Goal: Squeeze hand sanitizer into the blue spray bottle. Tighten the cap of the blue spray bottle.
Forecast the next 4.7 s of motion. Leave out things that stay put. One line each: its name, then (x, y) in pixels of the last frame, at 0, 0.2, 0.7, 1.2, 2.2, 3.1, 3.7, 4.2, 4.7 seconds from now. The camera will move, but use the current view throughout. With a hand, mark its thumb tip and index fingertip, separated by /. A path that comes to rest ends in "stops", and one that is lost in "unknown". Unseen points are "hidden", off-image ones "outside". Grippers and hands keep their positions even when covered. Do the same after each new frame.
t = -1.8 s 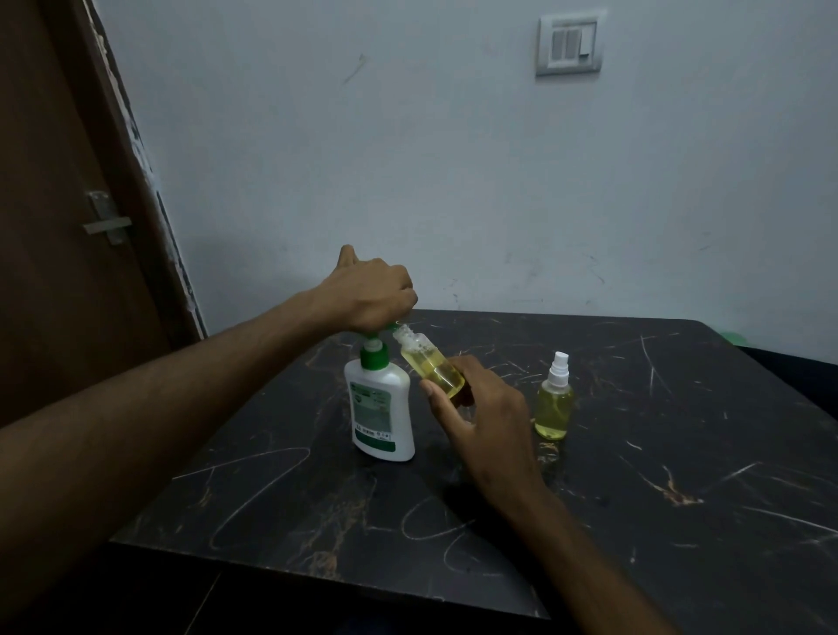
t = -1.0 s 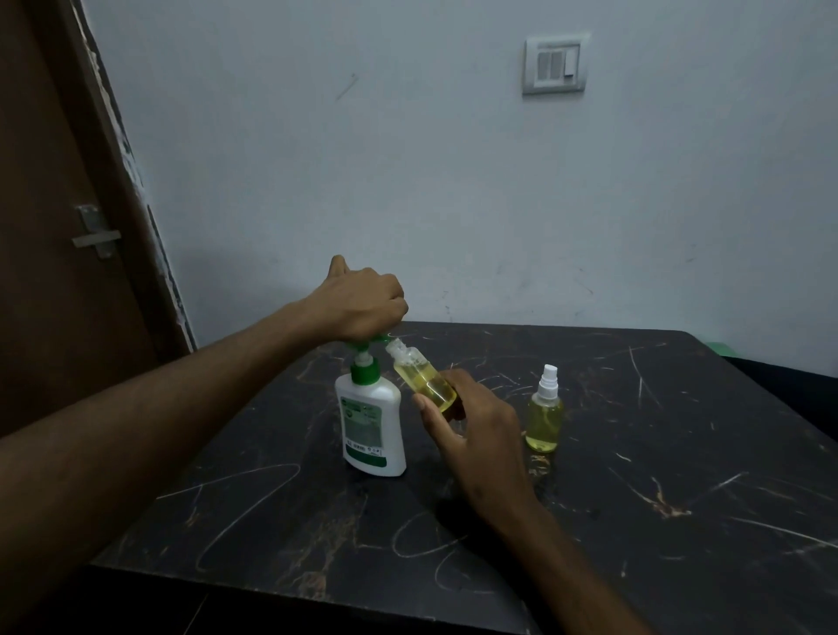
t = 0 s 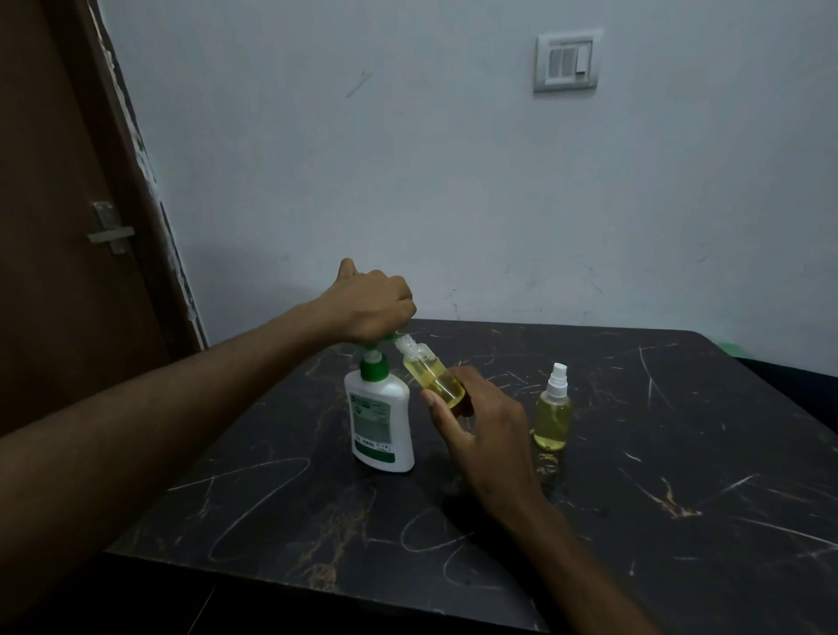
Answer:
small clear bottle for blue sprayer: (433, 374) (432, 375) (436, 372) (441, 377) (451, 474) stops
blue spray cap with tube: hidden hidden hidden hidden (500, 452) (504, 449) (560, 422) (508, 414) (446, 434)
left hand: (403, 294)/(388, 312) (406, 294)/(392, 313) (402, 278)/(393, 299) (431, 281)/(434, 268) (459, 491)/(451, 457) (461, 486)/(451, 453) (462, 486)/(452, 454) (462, 489)/(452, 456) (460, 482)/(456, 460)
right hand: (431, 390)/(436, 383) (431, 391)/(436, 385) (433, 389)/(439, 377) (431, 390)/(441, 383) (459, 501)/(455, 493) (502, 449)/(503, 446) (560, 448)/(546, 415) (511, 433)/(496, 415) (455, 438)/(430, 432)

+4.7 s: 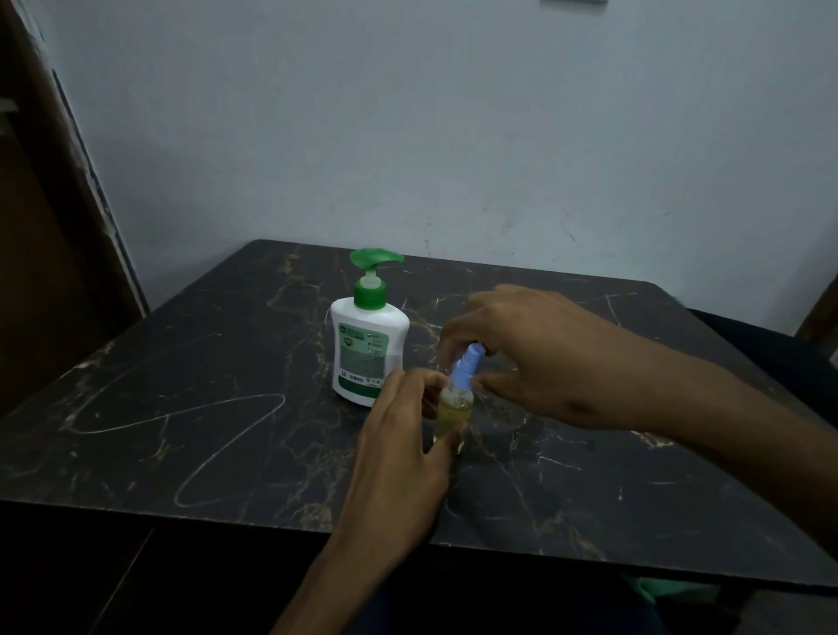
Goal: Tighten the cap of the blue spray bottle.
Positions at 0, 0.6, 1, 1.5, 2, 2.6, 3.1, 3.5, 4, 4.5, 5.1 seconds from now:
small clear bottle for blue sprayer: (453, 414) (451, 418) (452, 417) (453, 416) (453, 416) (453, 417) (453, 418) (450, 417) (454, 418) (470, 393) (492, 340)
blue spray cap with tube: (466, 368) (458, 372) (463, 362) (460, 368) (459, 373) (460, 375) (458, 375) (458, 374) (458, 374) (478, 355) (499, 304)
white-capped spray bottle: (562, 351) (562, 351) (562, 351) (562, 351) (562, 351) (562, 351) (562, 351) (562, 351) (562, 351) (562, 351) (533, 341)
left hand: (465, 418)/(461, 396) (463, 413)/(463, 395) (457, 422)/(462, 394) (464, 403)/(465, 390) (466, 418)/(460, 396) (464, 419)/(462, 398) (463, 417)/(460, 396) (465, 413)/(461, 393) (461, 421)/(457, 402) (477, 400)/(480, 371) (495, 341)/(494, 315)
right hand: (469, 373)/(442, 367) (452, 381)/(464, 381) (420, 378)/(473, 371) (449, 366)/(462, 362) (481, 363)/(445, 371) (485, 364)/(443, 371) (451, 379)/(441, 367) (448, 389)/(458, 377) (448, 385)/(456, 385) (560, 411)/(570, 391) (515, 364)/(526, 342)

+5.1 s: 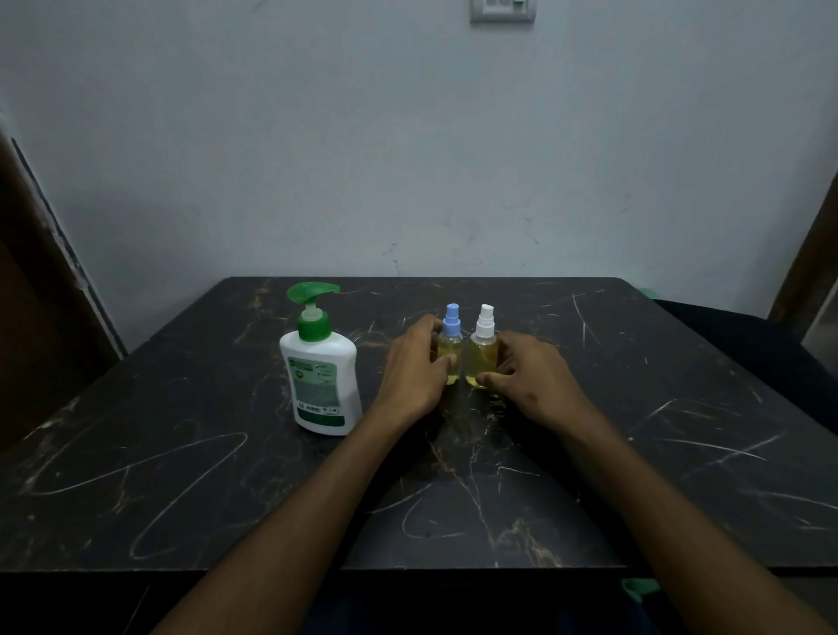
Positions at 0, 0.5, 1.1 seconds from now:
left hand: (453, 356)/(450, 330) (452, 361)/(437, 320) (301, 433)/(254, 371)
right hand: (476, 376)/(486, 352) (476, 376)/(487, 342) (460, 432)/(459, 396)

